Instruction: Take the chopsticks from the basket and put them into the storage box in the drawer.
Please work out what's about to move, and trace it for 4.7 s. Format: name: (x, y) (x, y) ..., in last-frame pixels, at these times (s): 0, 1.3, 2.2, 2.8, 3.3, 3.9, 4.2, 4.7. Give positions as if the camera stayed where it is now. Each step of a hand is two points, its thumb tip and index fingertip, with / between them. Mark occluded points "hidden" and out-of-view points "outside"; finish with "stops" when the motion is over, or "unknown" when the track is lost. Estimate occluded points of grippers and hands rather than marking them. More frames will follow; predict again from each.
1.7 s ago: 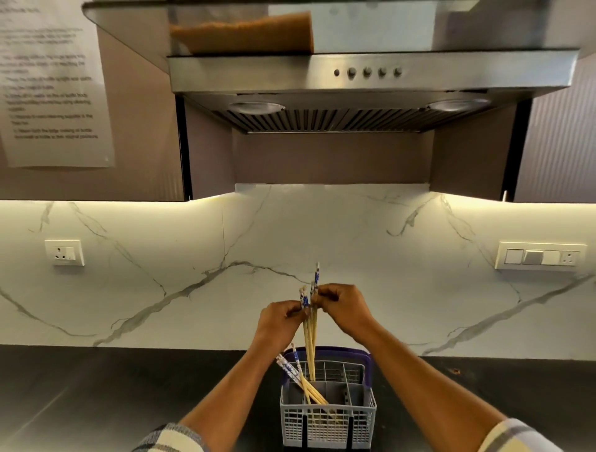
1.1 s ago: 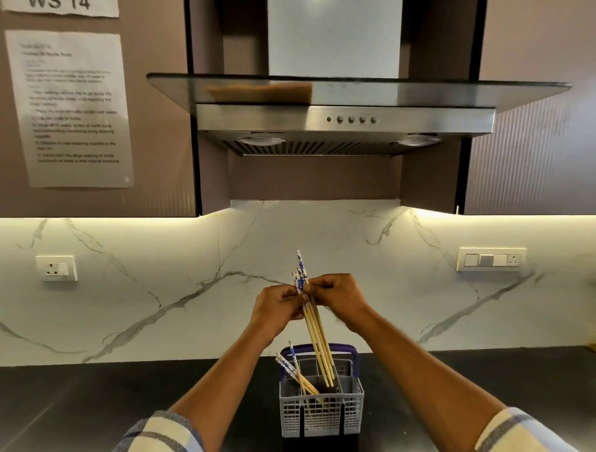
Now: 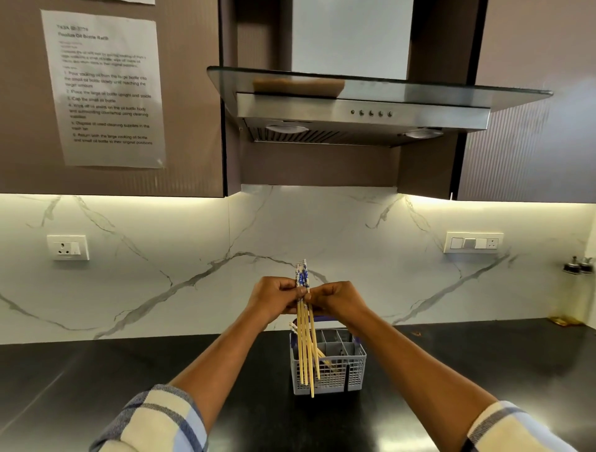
wooden chopsticks with blue-patterned tops: (302, 326) (330, 334) outside outside outside outside outside outside
wooden chopsticks with blue-patterned tops: (311, 322) (335, 331) outside outside outside outside outside outside
left hand: (303, 290)/(303, 292) (320, 299)/(319, 301) outside outside outside outside outside outside
right hand: (309, 297)/(305, 300) (322, 309)/(320, 312) outside outside outside outside outside outside

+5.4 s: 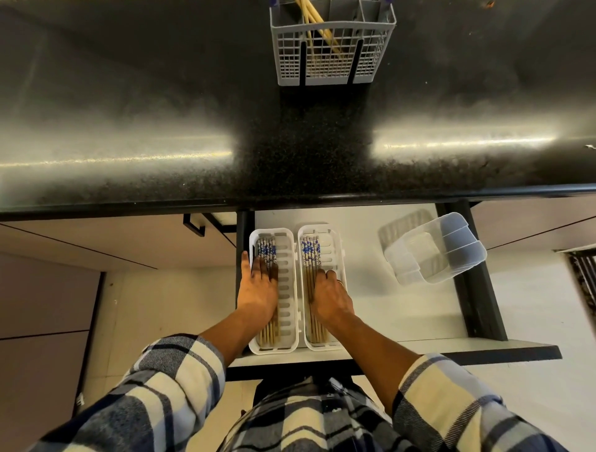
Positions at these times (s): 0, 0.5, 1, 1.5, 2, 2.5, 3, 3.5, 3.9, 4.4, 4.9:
wooden chopsticks with blue-patterned tops: (314, 15) (314, 15) (314, 15) (314, 15) (295, 9) outside outside outside outside outside outside
wooden chopsticks with blue-patterned tops: (317, 15) (317, 15) (317, 15) (317, 15) (300, 10) outside outside outside outside outside outside
left hand: (270, 306)/(269, 262) (292, 280)/(285, 264) (303, 40)/(278, 8) outside outside outside outside outside outside unknown
right hand: (318, 298)/(316, 276) (317, 278)/(312, 268) (329, 67)/(330, 74) outside outside outside outside outside outside outside outside

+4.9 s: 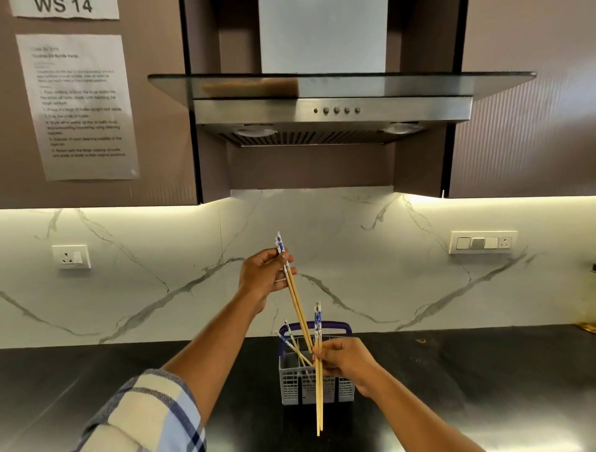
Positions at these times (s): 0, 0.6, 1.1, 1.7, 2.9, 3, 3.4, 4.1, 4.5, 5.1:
wooden chopsticks with blue-patterned tops: (295, 296) (308, 301) (314, 307) (290, 377) outside outside outside outside outside outside
wooden chopsticks with blue-patterned tops: (319, 369) (312, 389) (315, 388) (330, 382) outside outside outside outside outside outside
left hand: (286, 254)/(288, 252) (299, 266)/(302, 262) (304, 270)/(306, 270) (291, 336)/(293, 331) outside outside outside outside outside outside
right hand: (316, 353)/(313, 355) (309, 365)/(309, 368) (314, 367)/(312, 368) (327, 365)/(324, 370) outside outside outside outside outside outside

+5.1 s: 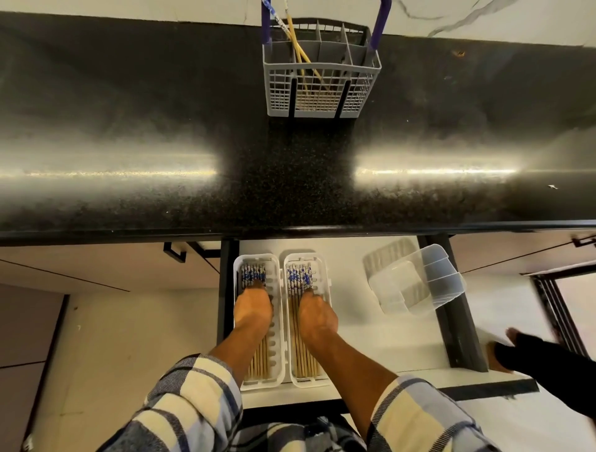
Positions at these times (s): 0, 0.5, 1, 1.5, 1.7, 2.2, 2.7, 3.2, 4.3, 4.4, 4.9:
single wooden chopstick with blue-patterned top: (298, 47) (298, 47) (298, 47) (298, 47) (298, 47) (298, 47) (298, 47) (290, 34) outside outside outside
single wooden chopstick with blue-patterned top: (294, 39) (294, 39) (294, 39) (294, 39) (294, 39) (294, 39) (294, 39) (290, 35) outside outside outside
left hand: (258, 297)/(258, 299) (260, 298)/(260, 303) (263, 303)/(257, 293) (266, 302)/(262, 295) (262, 302)/(261, 304) (286, 277)/(281, 280) (264, 23)/(255, 26) (289, 34)/(296, 42) outside outside outside
right hand: (305, 309)/(305, 302) (305, 314)/(306, 302) (305, 323)/(305, 315) (303, 325)/(304, 315) (304, 325)/(304, 315) (300, 315)/(300, 307) (321, 82)/(324, 92) (296, 39)/(293, 37) outside outside outside

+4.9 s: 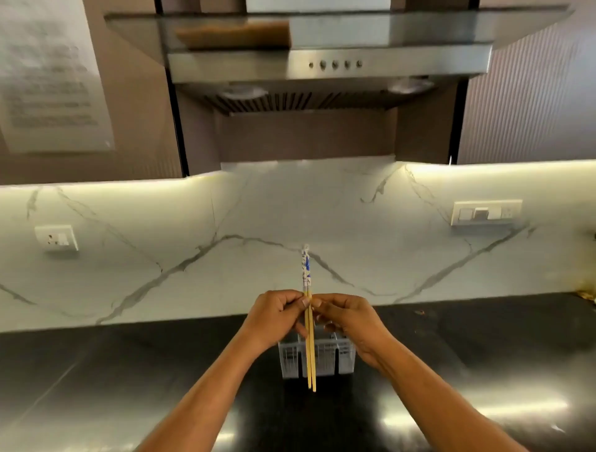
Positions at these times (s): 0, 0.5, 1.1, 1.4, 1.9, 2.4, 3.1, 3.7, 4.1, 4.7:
single wooden chopstick with blue-patterned top: (307, 319) outside outside outside outside outside outside outside stops
single wooden chopstick with blue-patterned top: (311, 319) outside outside outside outside outside stops
left hand: (306, 302)/(313, 312) outside outside outside outside outside outside outside outside outside
right hand: (315, 305)/(307, 307) outside outside outside outside outside outside outside outside outside

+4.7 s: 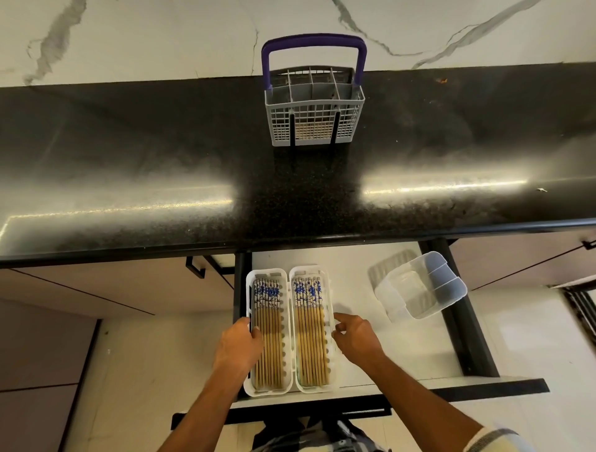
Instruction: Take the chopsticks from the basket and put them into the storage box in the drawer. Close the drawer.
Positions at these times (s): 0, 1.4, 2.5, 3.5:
clear plastic container: (421, 288) (431, 305) (444, 345) hidden
kitchen drawer with black rails: (360, 322) (352, 329) (351, 326) (337, 259)
left hand: (256, 324)/(252, 319) (273, 421)/(278, 390) (306, 409)/(311, 382) (277, 255)/(278, 206)
right hand: (335, 330)/(329, 319) (440, 342)/(441, 345) (391, 400)/(387, 387) (376, 246)/(378, 204)

